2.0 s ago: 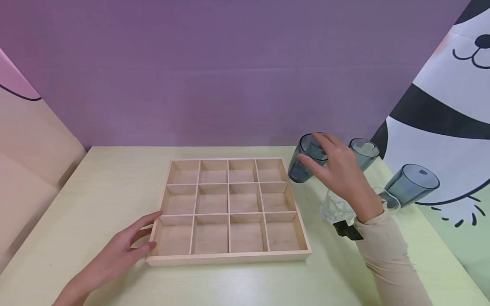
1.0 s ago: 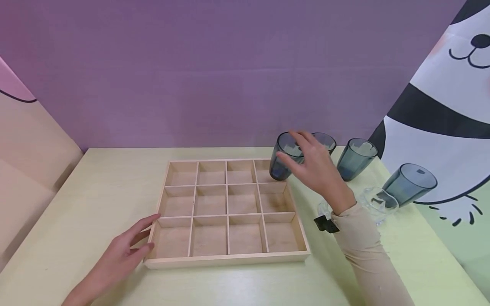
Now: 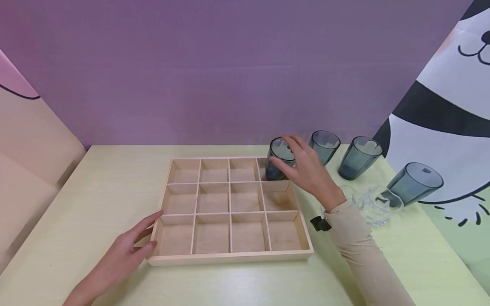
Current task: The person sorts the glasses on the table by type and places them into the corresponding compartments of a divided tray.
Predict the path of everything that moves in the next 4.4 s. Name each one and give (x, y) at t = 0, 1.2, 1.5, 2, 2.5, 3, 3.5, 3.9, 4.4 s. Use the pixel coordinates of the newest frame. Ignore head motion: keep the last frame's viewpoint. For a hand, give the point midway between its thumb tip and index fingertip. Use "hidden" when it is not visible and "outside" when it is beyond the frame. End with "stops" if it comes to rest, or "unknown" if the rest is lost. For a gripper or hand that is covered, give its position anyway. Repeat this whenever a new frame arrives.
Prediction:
right hand: (284, 148) (279, 152) (279, 152) (284, 150) (298, 153) (306, 164) (317, 177) (332, 188) (343, 197)

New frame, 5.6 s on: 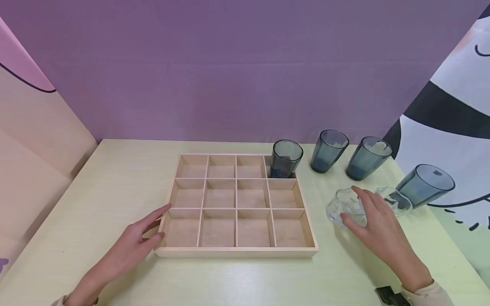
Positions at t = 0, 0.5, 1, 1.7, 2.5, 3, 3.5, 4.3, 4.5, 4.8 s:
short clear glass: (346, 207) (346, 208) (346, 210) (342, 208) (333, 199) (322, 192) (309, 186) (269, 179) (258, 179) (244, 180)
right hand: (352, 199) (353, 199) (352, 201) (348, 196) (335, 190) (325, 185) (311, 179) (274, 172) (264, 172) (250, 173)

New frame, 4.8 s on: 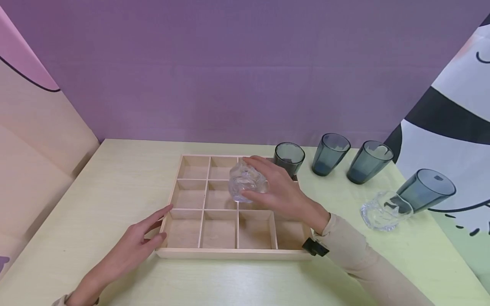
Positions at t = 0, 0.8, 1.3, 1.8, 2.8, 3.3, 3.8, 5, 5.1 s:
short clear glass: (247, 182) (226, 187) (219, 187) (219, 188) (221, 190) stops
right hand: (252, 175) (231, 180) (225, 180) (224, 182) (227, 186) (225, 191) (229, 190) (286, 161) (297, 155)

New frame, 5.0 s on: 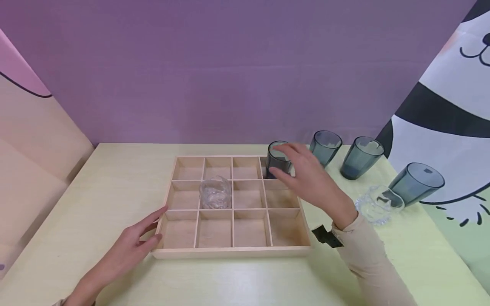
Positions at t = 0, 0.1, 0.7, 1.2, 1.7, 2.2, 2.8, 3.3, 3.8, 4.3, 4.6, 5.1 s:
right hand: (279, 159) (289, 153) (319, 141) (329, 138) (335, 139) (331, 141) (329, 141) (328, 141) (327, 139) (329, 136) (329, 135) (331, 131)

